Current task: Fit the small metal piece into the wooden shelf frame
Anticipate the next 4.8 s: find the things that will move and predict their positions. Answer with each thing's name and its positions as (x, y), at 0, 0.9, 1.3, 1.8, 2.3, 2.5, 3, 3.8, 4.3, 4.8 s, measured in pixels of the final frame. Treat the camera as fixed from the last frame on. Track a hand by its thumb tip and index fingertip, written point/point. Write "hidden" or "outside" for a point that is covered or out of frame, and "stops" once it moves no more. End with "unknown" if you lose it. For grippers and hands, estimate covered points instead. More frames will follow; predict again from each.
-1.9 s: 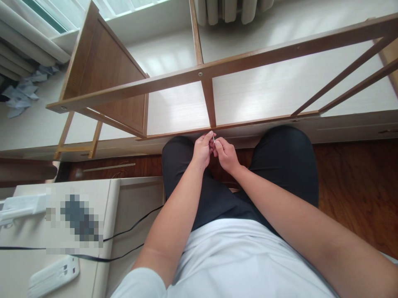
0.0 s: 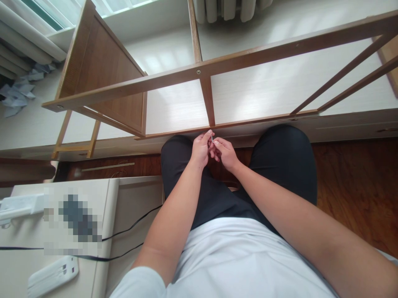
right hand: (214, 140)/(212, 148) (210, 142)/(211, 148) (207, 145)/(212, 146) (208, 145)/(212, 144) (208, 145)/(211, 143) (208, 145)/(211, 142) (209, 144)/(211, 141) stops

